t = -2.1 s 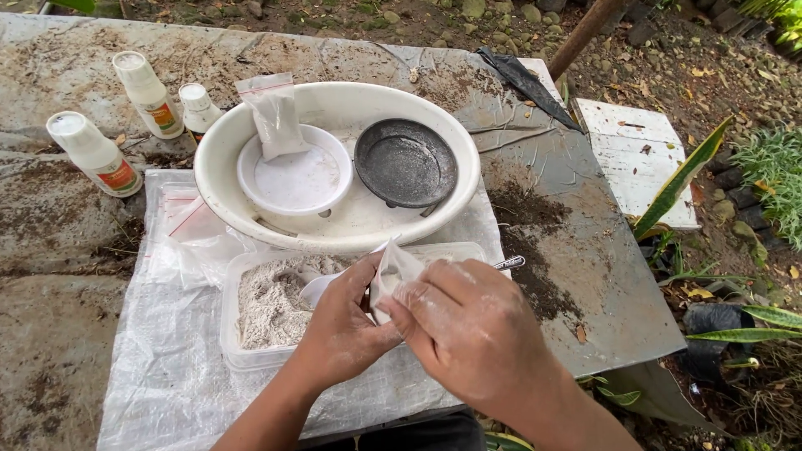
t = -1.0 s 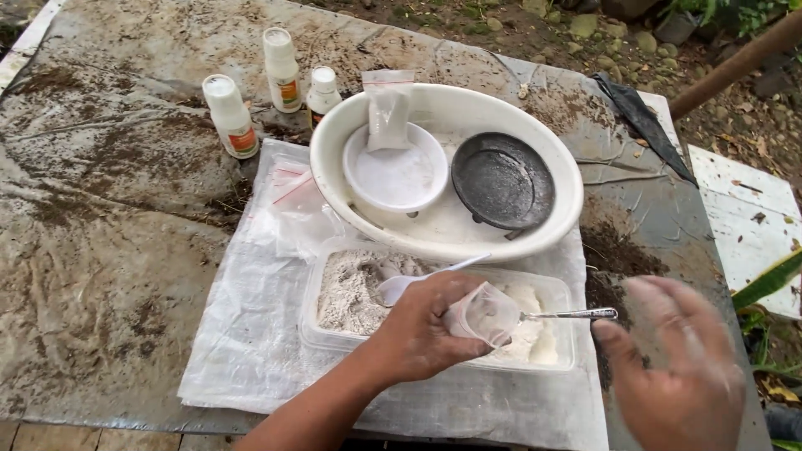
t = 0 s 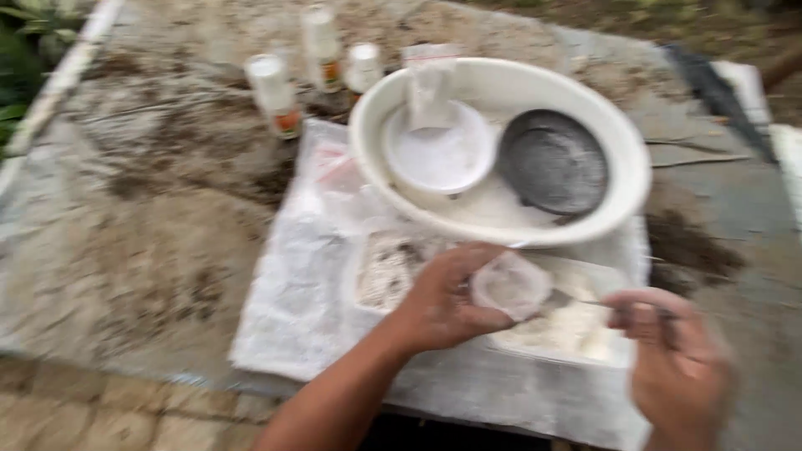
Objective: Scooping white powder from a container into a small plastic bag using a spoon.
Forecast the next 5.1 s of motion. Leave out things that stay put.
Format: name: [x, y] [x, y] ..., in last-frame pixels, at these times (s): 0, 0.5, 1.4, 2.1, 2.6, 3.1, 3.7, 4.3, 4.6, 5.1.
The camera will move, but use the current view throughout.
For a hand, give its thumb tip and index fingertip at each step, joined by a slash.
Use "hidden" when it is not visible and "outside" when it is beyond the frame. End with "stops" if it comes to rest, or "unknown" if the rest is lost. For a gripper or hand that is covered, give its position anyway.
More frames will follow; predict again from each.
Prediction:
small clear plastic zip bag: [510, 287] [510, 298] [510, 301] [514, 305] [513, 304] [514, 302] [509, 296] stops
metal spoon: [604, 304] [616, 313] [604, 314] [614, 321] [635, 325] [696, 333] [727, 350] [615, 320] [722, 337] [714, 351]
left hand: [517, 321]/[516, 265] [517, 333]/[520, 269] [518, 331]/[529, 275] [537, 331]/[533, 282] [539, 334]/[531, 288] [540, 329]/[530, 290] [536, 322]/[528, 282] [534, 317]/[524, 278] [532, 318]/[524, 271] [536, 318]/[535, 272]
right hand: [642, 300]/[625, 298] [666, 303]/[638, 311] [644, 305]/[633, 303] [650, 312]/[636, 308] [686, 321]/[668, 318] [779, 343]/[758, 335] outside/[789, 375] [655, 319]/[641, 312] outside/[787, 340] [776, 396]/[776, 373]

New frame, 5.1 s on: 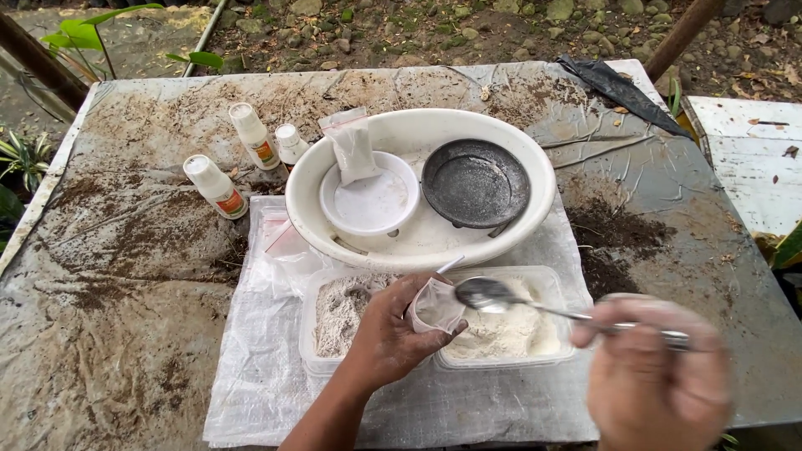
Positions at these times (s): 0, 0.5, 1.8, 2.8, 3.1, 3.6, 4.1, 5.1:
metal spoon: [564, 314] [533, 307] [521, 307] [501, 314] [546, 291] [515, 285] [501, 291] [517, 288]
right hand: [638, 341]/[641, 321] [568, 303]/[561, 296] [560, 303]/[549, 294] [547, 329]/[525, 321] [596, 285]/[585, 278] [546, 274]/[540, 264] [554, 295]/[528, 296] [548, 280]/[541, 271]

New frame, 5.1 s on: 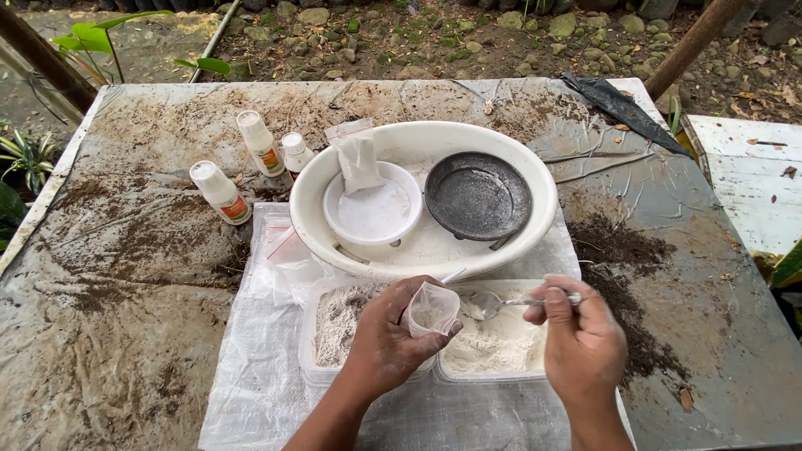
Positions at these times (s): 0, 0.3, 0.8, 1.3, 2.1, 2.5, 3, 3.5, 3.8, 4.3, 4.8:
metal spoon: [519, 302] [577, 299] [561, 316] [525, 313] [555, 315] [566, 319] [525, 314] [526, 319] [564, 325] [518, 313] [540, 320]
right hand: [550, 295]/[543, 285] [646, 289]/[633, 279] [637, 330]/[627, 322] [555, 306]/[549, 297] [623, 316]/[609, 310] [636, 339]/[627, 328] [553, 319]/[548, 308] [564, 327]/[547, 316] [630, 349]/[626, 335] [540, 319]/[537, 306] [586, 321]/[576, 314]

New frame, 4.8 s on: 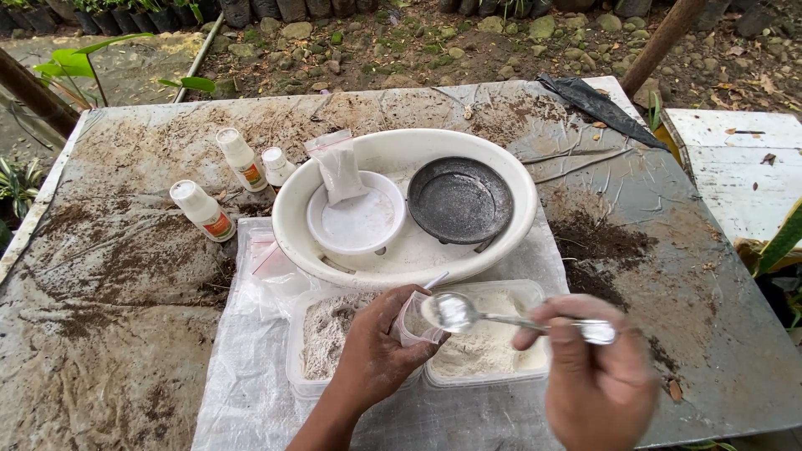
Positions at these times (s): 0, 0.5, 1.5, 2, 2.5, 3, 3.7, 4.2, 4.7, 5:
metal spoon: [516, 321] [527, 308] [488, 328] [505, 330] [538, 315] [468, 318] [508, 304] [552, 301] [515, 317] [524, 310]
right hand: [559, 320]/[551, 313] [554, 315]/[548, 307] [523, 348]/[511, 340] [519, 330]/[510, 323] [571, 305]/[572, 289] [484, 328]/[475, 317] [521, 298]/[522, 283] [596, 286]/[593, 274] [558, 326]/[546, 316] [559, 305]/[556, 296]

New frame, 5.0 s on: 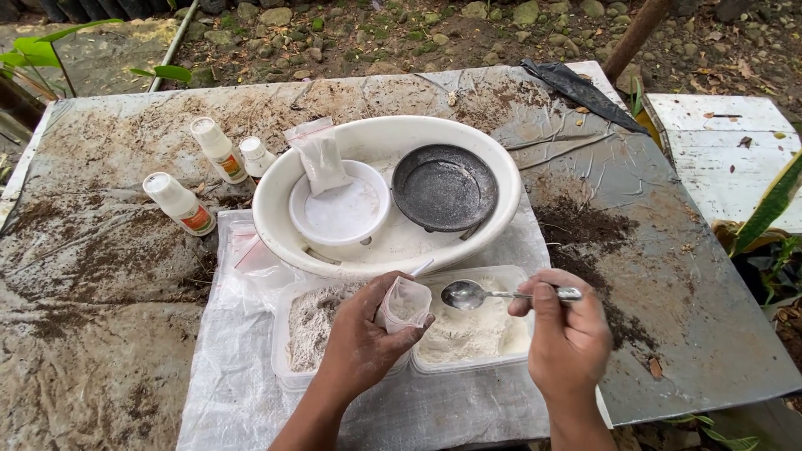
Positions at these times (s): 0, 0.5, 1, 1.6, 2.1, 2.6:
metal spoon: [508, 294] [498, 294] [504, 288] [533, 284] [463, 308] [485, 322]
right hand: [541, 288]/[539, 279] [518, 299]/[516, 284] [518, 288]/[518, 271] [563, 275]/[566, 262] [485, 319]/[477, 308] [506, 325]/[500, 315]

